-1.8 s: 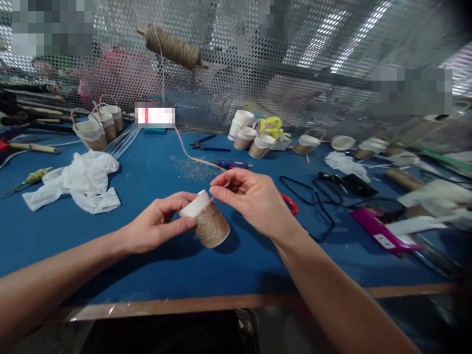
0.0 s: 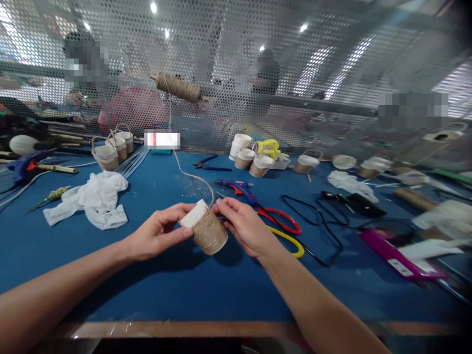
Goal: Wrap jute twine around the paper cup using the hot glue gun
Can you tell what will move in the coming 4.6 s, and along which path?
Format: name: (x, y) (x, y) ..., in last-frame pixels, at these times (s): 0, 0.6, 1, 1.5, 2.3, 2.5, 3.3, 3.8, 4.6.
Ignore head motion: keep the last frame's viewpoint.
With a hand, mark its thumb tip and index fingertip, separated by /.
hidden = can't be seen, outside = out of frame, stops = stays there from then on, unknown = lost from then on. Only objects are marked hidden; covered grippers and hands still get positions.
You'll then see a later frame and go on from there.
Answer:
twine-wrapped paper cup: (206, 227) (204, 221) (200, 220) (198, 222) (198, 223) (198, 223) (211, 263) (203, 232) (194, 221)
blue hot glue gun: (240, 188) (240, 188) (240, 188) (240, 188) (240, 188) (240, 188) (240, 188) (238, 187) (241, 210)
jute twine strand: (181, 169) (181, 169) (181, 170) (173, 172) (172, 172) (171, 171) (173, 172) (172, 168) (172, 168)
left hand: (194, 230)/(202, 231) (192, 228)/(198, 230) (197, 234)/(197, 225) (198, 229)/(198, 227) (191, 226)/(194, 227) (191, 225)/(194, 225) (202, 257)/(198, 259) (196, 231)/(199, 235) (190, 220)/(193, 226)
right hand: (215, 197)/(217, 211) (210, 205)/(197, 208) (202, 213)/(196, 208) (193, 227)/(193, 210) (187, 235)/(192, 208) (187, 235)/(192, 208) (189, 221)/(189, 222) (237, 182)/(238, 179) (229, 224)/(235, 230)

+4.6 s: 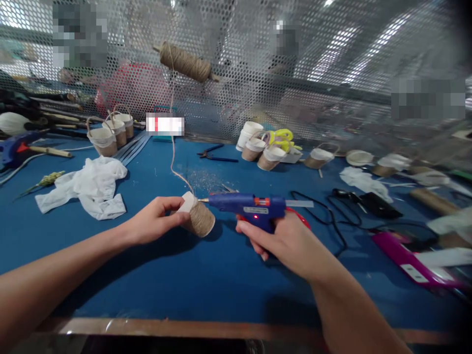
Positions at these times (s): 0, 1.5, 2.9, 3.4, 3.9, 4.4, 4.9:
blue hot glue gun: (252, 207) (253, 219) (253, 210) (250, 220) (250, 208) (254, 217) (254, 214)
right hand: (237, 221)/(242, 227) (239, 229)/(237, 236) (238, 224)/(252, 240) (233, 233)/(253, 250) (237, 220)/(254, 239) (235, 231)/(258, 251) (237, 227)/(260, 251)

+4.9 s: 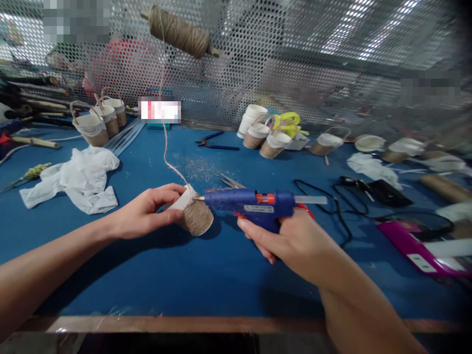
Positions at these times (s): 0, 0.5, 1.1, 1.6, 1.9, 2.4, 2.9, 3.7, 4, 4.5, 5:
twine-wrapped paper cup: (194, 211) (193, 211) (194, 212) (193, 211) (194, 211) (194, 213) (195, 216) (199, 224) (198, 225) (200, 232) (201, 233)
blue hot glue gun: (254, 206) (251, 199) (251, 210) (249, 196) (252, 184) (245, 168) (249, 174) stops
jute twine strand: (166, 144) (166, 144) (166, 144) (166, 144) (166, 144) (166, 144) (164, 143) (200, 115) (203, 112) (200, 115) (195, 109)
left hand: (185, 211)/(187, 221) (185, 212)/(189, 222) (186, 211)/(189, 221) (185, 213)/(189, 222) (186, 212)/(190, 221) (186, 213)/(186, 221) (186, 215)/(190, 219) (192, 220)/(198, 221) (188, 218)/(197, 221) (186, 225)/(186, 236) (185, 227)/(184, 240)
right hand: (235, 220)/(261, 246) (236, 213)/(257, 235) (232, 225)/(249, 241) (235, 211)/(253, 231) (238, 201)/(239, 212) (245, 167)/(245, 165) (175, 184)/(185, 187) (219, 183)/(220, 182) (221, 186)/(222, 186) (214, 191)/(214, 190) (210, 194)/(212, 198)

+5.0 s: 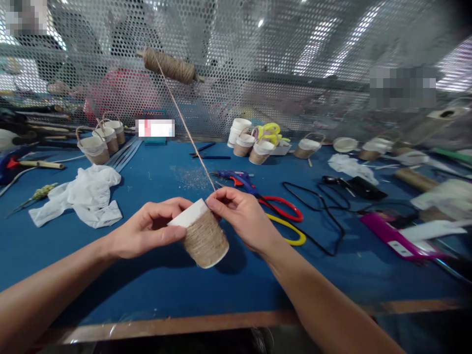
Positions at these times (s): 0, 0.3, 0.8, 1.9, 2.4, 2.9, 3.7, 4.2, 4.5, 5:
twine-wrapped paper cup: (201, 234) (201, 231) (204, 224) (192, 226) (192, 226) (197, 225) (198, 227) (199, 226) (197, 227) (196, 224)
jute twine strand: (187, 131) (187, 131) (188, 135) (179, 140) (178, 141) (179, 136) stops
left hand: (186, 230)/(186, 242) (186, 227)/(188, 238) (185, 232)/(196, 224) (199, 229)/(194, 230) (195, 227)/(191, 231) (196, 226)/(192, 232) (197, 234)/(196, 234) (199, 234)/(196, 232) (197, 234)/(192, 230) (194, 232)/(191, 229)
right hand: (205, 200)/(208, 203) (205, 198)/(209, 205) (208, 193)/(210, 206) (197, 209)/(201, 215) (196, 210)/(198, 217) (200, 206)/(200, 210) stops

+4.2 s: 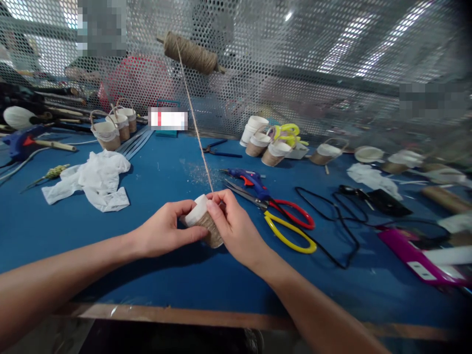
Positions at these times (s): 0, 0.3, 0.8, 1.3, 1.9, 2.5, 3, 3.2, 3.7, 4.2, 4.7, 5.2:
twine-wrapped paper cup: (206, 221) (205, 222) (204, 218) (201, 221) (207, 225) (207, 223) (209, 219) (211, 213) (197, 202) (196, 204) stops
blue hot glue gun: (251, 179) (251, 179) (251, 179) (251, 179) (251, 179) (251, 179) (251, 179) (249, 178) (252, 170) (250, 200) (242, 213) (245, 212)
jute twine strand: (195, 126) (195, 125) (193, 125) (186, 123) (186, 128) (191, 130) (174, 138) stops
left hand: (207, 230)/(203, 227) (204, 229)/(200, 225) (201, 226)/(199, 223) (204, 220)/(197, 221) (202, 222)/(197, 227) (201, 224)/(196, 225) (202, 218)/(195, 224) (200, 212)/(195, 219) (188, 203)/(184, 210) (187, 204)/(184, 212) (188, 204)/(184, 212) (189, 205)/(194, 200)
right hand: (209, 202)/(208, 204) (207, 204)/(208, 206) (207, 201)/(208, 205) (203, 203)/(205, 207) (204, 199)/(201, 197) (202, 200)/(201, 195) (238, 171)/(236, 167) (251, 172)/(251, 169) (241, 185)/(242, 187) (233, 214)/(256, 236) (232, 220)/(225, 223) (235, 219)/(225, 225)

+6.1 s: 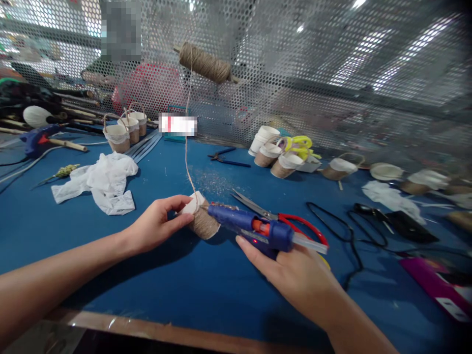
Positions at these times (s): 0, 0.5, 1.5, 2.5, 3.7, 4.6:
blue hot glue gun: (254, 228) (252, 230) (257, 228) (258, 228) (262, 219) (261, 221)
right hand: (246, 232)/(232, 240) (244, 233)/(237, 241) (247, 233)/(240, 242) (243, 234)/(239, 243) (243, 230)/(277, 267) (243, 232)/(261, 258)

